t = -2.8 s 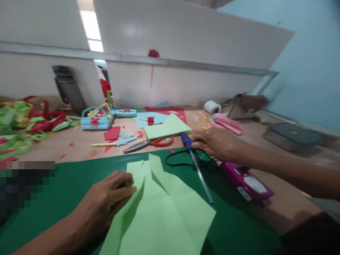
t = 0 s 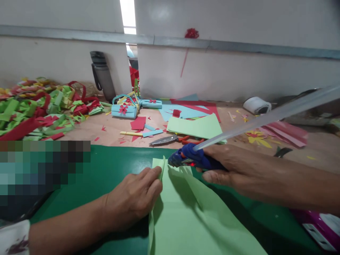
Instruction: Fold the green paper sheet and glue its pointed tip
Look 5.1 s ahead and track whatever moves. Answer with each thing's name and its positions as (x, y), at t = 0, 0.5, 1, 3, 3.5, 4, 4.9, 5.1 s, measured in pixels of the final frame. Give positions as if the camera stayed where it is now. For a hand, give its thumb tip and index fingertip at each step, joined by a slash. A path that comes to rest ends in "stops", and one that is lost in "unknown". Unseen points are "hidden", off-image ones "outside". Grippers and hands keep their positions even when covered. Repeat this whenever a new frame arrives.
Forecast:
blue hot glue gun: (194, 156) (192, 156) (194, 156) hidden hidden (193, 153) (188, 152) (188, 152)
left hand: (158, 188)/(154, 195) (157, 187)/(154, 195) (157, 186)/(154, 195) (160, 183)/(159, 183) (161, 183)/(166, 177) (161, 183)/(160, 183) (159, 184)/(159, 184) (160, 184)/(158, 185)
right hand: (204, 170)/(196, 165) (201, 171)/(198, 163) (202, 172)/(204, 172) unknown

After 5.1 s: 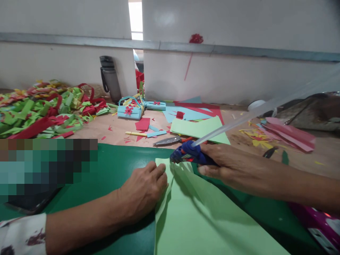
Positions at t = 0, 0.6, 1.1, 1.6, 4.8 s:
folded light green paper sheet: (195, 212) (195, 213) (196, 213) (195, 214) (198, 221)
blue hot glue gun: (191, 152) (192, 154) (194, 149) hidden (241, 131)
left hand: (163, 183)/(162, 184) (166, 181)/(164, 181) (167, 178)/(167, 173) (170, 178)/(170, 170) (166, 179)/(163, 181)

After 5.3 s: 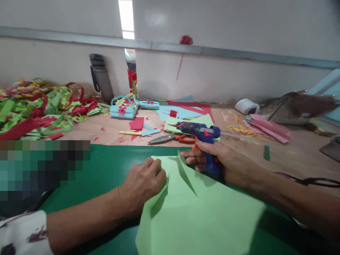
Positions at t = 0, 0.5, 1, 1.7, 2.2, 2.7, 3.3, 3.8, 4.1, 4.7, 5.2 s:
folded light green paper sheet: (190, 211) (193, 210) (190, 208) (190, 208) (188, 210) (181, 217) (173, 204) (177, 194) (180, 196) (178, 197) (177, 203)
blue hot glue gun: (203, 135) (197, 139) (190, 141) (183, 142) (181, 141) (186, 142) (264, 125) (236, 125) (228, 135) (228, 140) (226, 142)
left hand: (160, 175)/(159, 177) (161, 175)/(159, 179) (161, 174)/(160, 177) (157, 175)/(170, 171) (160, 175)/(169, 171) (160, 172)/(170, 166) (159, 172)/(159, 175) (160, 172)/(160, 173) (161, 172)/(160, 175) stops
right hand: (193, 141)/(191, 147) (186, 148)/(188, 153) (179, 149)/(180, 151) (174, 151)/(172, 152) (173, 151)/(172, 152) (179, 152)/(177, 154) (246, 137)/(255, 138) (243, 137)/(234, 127) (243, 140)/(232, 135) (239, 147)/(231, 143) (221, 153)/(209, 145)

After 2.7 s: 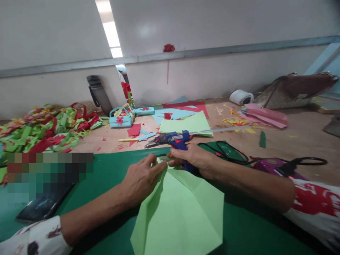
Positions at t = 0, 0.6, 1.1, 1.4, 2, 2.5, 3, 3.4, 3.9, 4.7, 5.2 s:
folded light green paper sheet: (175, 209) (170, 199) (173, 190) (176, 191) (174, 192) (173, 198) (172, 203) (191, 208) (195, 212) (183, 227) (186, 229)
blue hot glue gun: (175, 140) (238, 114) (219, 118) (217, 128) (219, 133) (218, 136) stops
left hand: (156, 171)/(165, 165) (154, 171)/(156, 174) (155, 171)/(157, 172) (156, 171)/(157, 174) (156, 171)/(157, 173) (157, 169)/(158, 173) (153, 169)/(153, 154) (154, 170)/(154, 160) (159, 179)/(157, 173) (164, 188)/(163, 174) (162, 190)/(161, 179)
right hand: (168, 150)/(168, 152) (224, 128)/(232, 128) (226, 128)/(218, 121) (230, 131)/(221, 128) (229, 138)/(223, 135) (208, 146)/(197, 141) (176, 165)/(173, 145) (178, 171)/(171, 153) (177, 172)/(175, 162) (179, 182)/(180, 178) (181, 187)/(183, 181)

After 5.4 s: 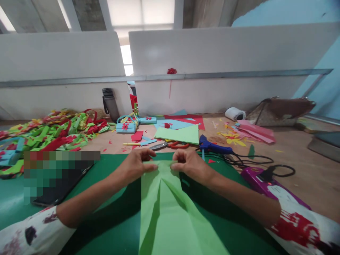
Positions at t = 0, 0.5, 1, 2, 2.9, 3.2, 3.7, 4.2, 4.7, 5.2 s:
folded light green paper sheet: (171, 211) (170, 201) (174, 201) (187, 198) (193, 199) (192, 200) (197, 209) (200, 209) (198, 206) (199, 210)
left hand: (159, 169)/(157, 161) (162, 159)/(161, 163) (161, 160)/(162, 164) (168, 165)/(170, 169) (170, 165)/(173, 167) (168, 163)/(171, 165) (172, 179)/(173, 184) (175, 182)/(183, 186) (173, 187)/(184, 186) (173, 182)/(177, 192)
right hand: (172, 168)/(176, 167) (174, 150)/(178, 162) unknown

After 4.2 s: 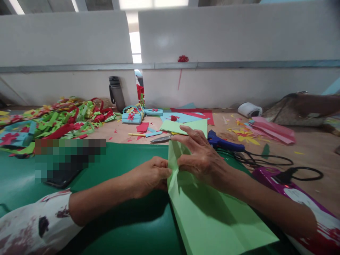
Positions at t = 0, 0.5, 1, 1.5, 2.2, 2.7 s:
left hand: (182, 175)/(191, 180) (180, 180)/(192, 180) (180, 175)/(184, 185) (178, 176)/(180, 185) (180, 181)/(180, 192) (174, 177)/(184, 186)
right hand: (181, 160)/(181, 167) (178, 163)/(180, 170) (181, 162)/(182, 174) (175, 168)/(175, 175) (179, 163)/(181, 169) (181, 159)/(182, 164)

